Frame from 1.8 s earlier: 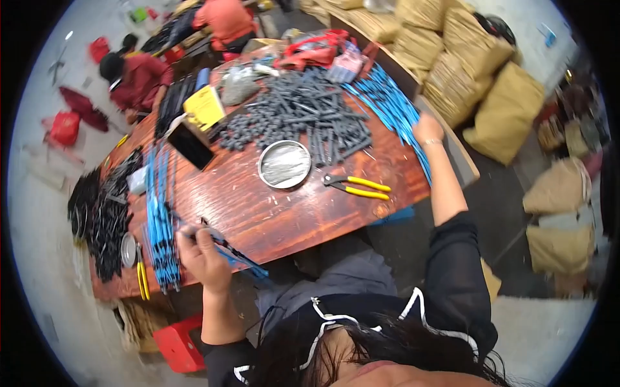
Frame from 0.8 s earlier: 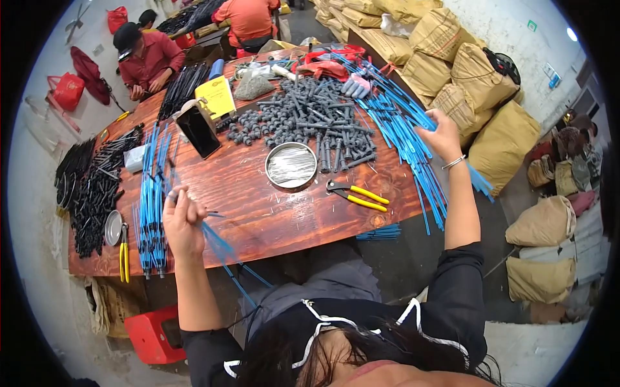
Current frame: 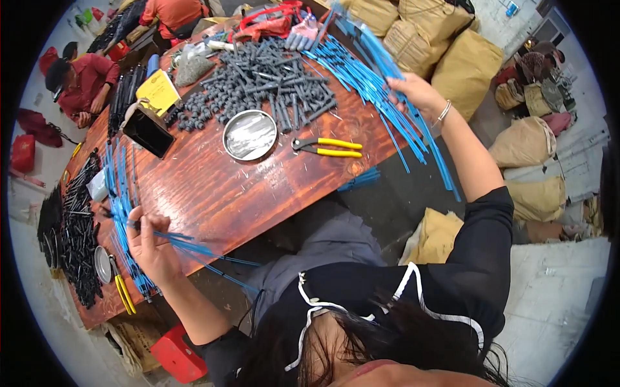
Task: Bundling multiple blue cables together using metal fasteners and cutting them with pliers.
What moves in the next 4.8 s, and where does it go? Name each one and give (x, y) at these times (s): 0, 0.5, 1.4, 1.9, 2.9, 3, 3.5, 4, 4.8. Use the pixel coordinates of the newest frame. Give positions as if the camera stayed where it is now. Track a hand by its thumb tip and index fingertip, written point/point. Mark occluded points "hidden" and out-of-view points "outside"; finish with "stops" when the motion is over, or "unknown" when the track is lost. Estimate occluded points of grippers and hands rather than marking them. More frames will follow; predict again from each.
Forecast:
bundle of blue ribs with black tips: (167, 238) (185, 228) (269, 174) (206, 203) (185, 232) (185, 233) (186, 233) (179, 234) (203, 217)
bunch of blue ribs with black joints: (399, 89) (459, 114) (359, 132) (263, 142) (222, 204) (218, 204) (213, 210) (198, 206) hidden
left hand: (144, 221)/(139, 207) (164, 205)/(163, 192) (271, 133)/(269, 132) (200, 170)/(200, 165) (165, 200)/(166, 198) (165, 202)/(166, 200) (140, 204)/(149, 213) (130, 209)/(134, 205) (179, 204)/(180, 192)
right hand: (386, 78)/(386, 90) (470, 101)/(456, 101) (361, 168)/(351, 177) (276, 183)/(267, 186) (286, 225)/(279, 223) (285, 222)/(280, 221) (285, 232)/(280, 219) (297, 207)/(298, 206) (361, 111)/(368, 115)

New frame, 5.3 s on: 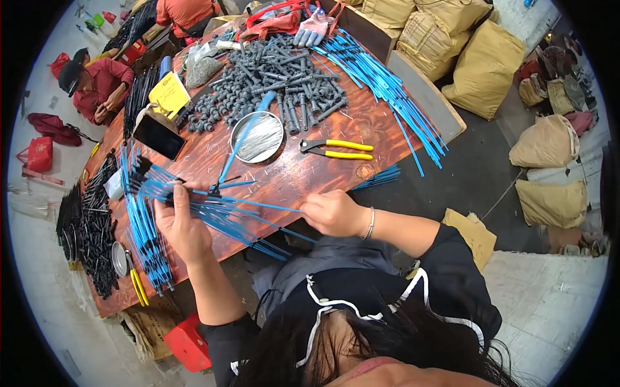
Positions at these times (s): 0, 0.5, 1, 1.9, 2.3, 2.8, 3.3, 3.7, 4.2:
bundle of blue ribs with black tips: (205, 208) (187, 226) (195, 218) (191, 220) (212, 219) (263, 242) (261, 254) (277, 243) (267, 254)
single blue rib with black joints: hidden (357, 66) (397, 29) (248, 184) (244, 233) hidden hidden hidden hidden
left hand: (178, 188)/(178, 181) (152, 209)/(148, 202) (185, 195)/(183, 183) (167, 199)/(165, 188) (188, 206)/(184, 194) (288, 289)/(291, 281) (281, 262)/(285, 260) (287, 252)/(291, 247) (280, 257)/(283, 248)
right hand: (308, 214)/(313, 210) (345, 71)/(350, 73) (402, 40)/(403, 44) (253, 174)/(260, 183) (249, 211)/(253, 210) (267, 284)/(228, 255) (302, 254)/(282, 237) (262, 137)/(263, 136) (247, 141)/(248, 140)

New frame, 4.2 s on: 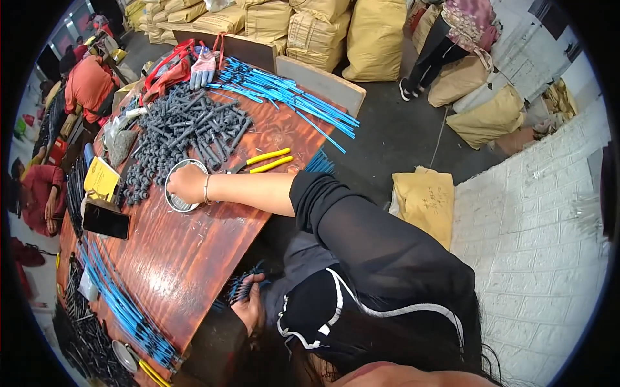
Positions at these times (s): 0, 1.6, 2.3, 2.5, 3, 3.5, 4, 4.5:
bundle of blue ribs with black tips: (242, 286) (245, 282) (247, 270) (246, 275) (248, 274) (251, 270) (264, 259) (270, 254)
left hand: (254, 283)/(253, 274) (245, 278)/(243, 277) (222, 260)/(216, 254) (215, 261)/(207, 254) (212, 261)/(203, 251) (234, 257)/(227, 248) (254, 263)/(250, 257) (263, 263)/(264, 260)
right hand: (180, 193)/(181, 192) (206, 209)/(206, 207) stops

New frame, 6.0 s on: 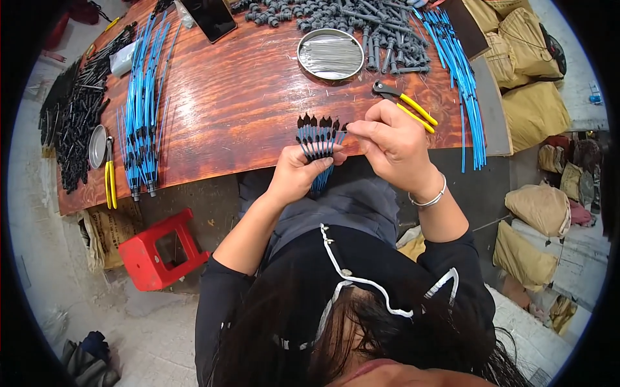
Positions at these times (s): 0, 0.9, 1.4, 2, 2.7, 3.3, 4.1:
thin metal wire: (345, 132) (340, 137) (337, 136) (337, 137) (330, 140) (330, 139) (331, 135)
left hand: (331, 160)/(340, 149) (332, 162)/(342, 151) (332, 162)/(341, 150) (331, 164)/(341, 152) (335, 161)/(343, 154) (323, 145)/(345, 152) (316, 142)/(344, 151)
right hand: (368, 137)/(355, 126) (359, 138)/(349, 131) (352, 139)/(342, 132) (355, 138)/(343, 134) (352, 142)/(328, 132) (352, 143)/(333, 131) (356, 138)/(333, 125)

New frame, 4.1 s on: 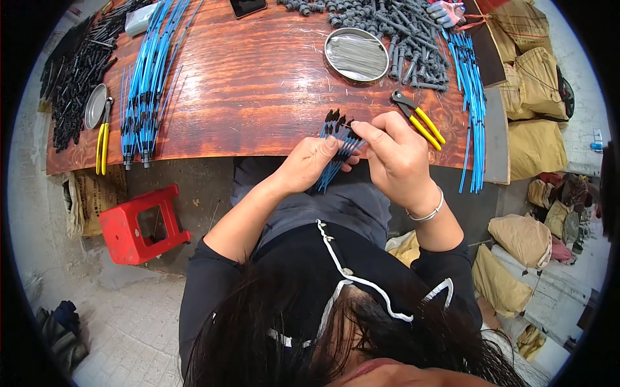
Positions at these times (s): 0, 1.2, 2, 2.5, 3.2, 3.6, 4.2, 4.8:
bundle of blue ribs with black tips: (340, 150) (339, 150) (339, 150) (339, 150) (329, 172) (324, 154) stops
thin metal wire: (353, 135) (349, 138) (352, 137) (361, 138) (355, 183) (344, 161) (325, 143) (317, 138)
thin metal wire: hidden hidden hidden hidden hidden (354, 57) (362, 129) (360, 129)
right hand: (375, 143)/(358, 126) (373, 142)/(351, 127) (371, 140)/(352, 126) (382, 134)/(374, 114) (370, 59)/(372, 57) (364, 55)/(365, 55) (393, 142)/(376, 130) (392, 145)/(373, 132)

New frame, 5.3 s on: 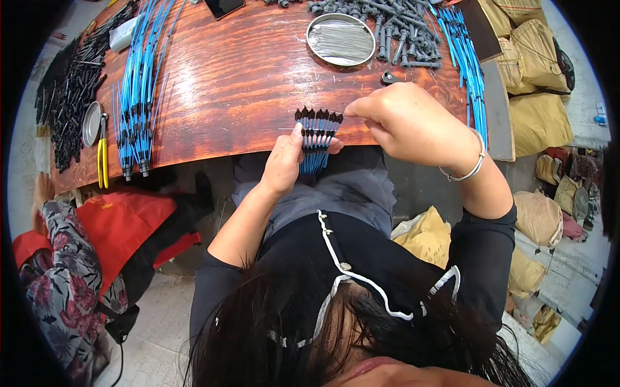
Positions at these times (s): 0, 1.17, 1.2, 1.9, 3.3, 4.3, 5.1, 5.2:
thin metal wire: (344, 114) (334, 113) (333, 113) (333, 118) stops
left hand: (294, 124)/(334, 139) (296, 125)/(333, 139) (296, 125)/(333, 139) (292, 125)/(330, 137) (294, 124)/(331, 134) (291, 124)/(328, 130) stops
right hand: (378, 123)/(360, 112) (368, 118)/(334, 101) (368, 118)/(331, 101) (349, 130)/(323, 113) (347, 126)/(326, 115) (347, 121)/(324, 111) stops

